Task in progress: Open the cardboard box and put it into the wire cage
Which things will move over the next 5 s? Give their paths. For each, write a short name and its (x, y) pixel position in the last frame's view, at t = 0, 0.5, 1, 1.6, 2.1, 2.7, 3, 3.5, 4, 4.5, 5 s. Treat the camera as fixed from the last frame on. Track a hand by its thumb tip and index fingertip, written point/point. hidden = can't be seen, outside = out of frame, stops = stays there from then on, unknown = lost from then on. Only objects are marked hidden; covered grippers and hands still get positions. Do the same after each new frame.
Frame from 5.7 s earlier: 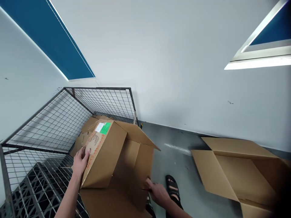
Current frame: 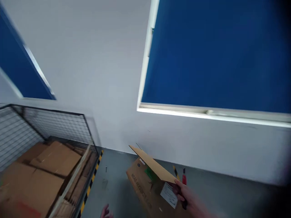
cardboard box with black MEAS print: hidden (58, 217) outside (28, 190) (34, 181) (34, 182) (33, 185) (33, 186) (28, 189) (32, 189) (29, 190)
red utility knife: hidden (105, 164) (42, 126) (53, 152) outside (24, 215) (54, 180) (56, 168) stops

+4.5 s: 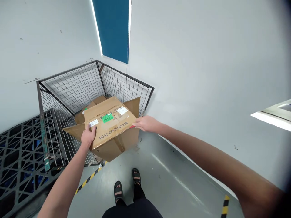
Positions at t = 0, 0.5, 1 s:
red utility knife: (132, 127) (130, 126) (138, 120)
right hand: (136, 126)/(133, 125) (133, 126)/(133, 125) (142, 120)/(142, 121)

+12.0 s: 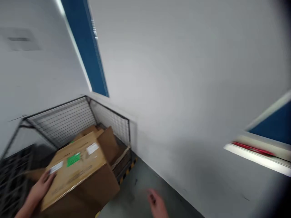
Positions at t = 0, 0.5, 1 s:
right hand: (147, 192)/(145, 188) (85, 213)/(80, 205) (72, 203)/(68, 191)

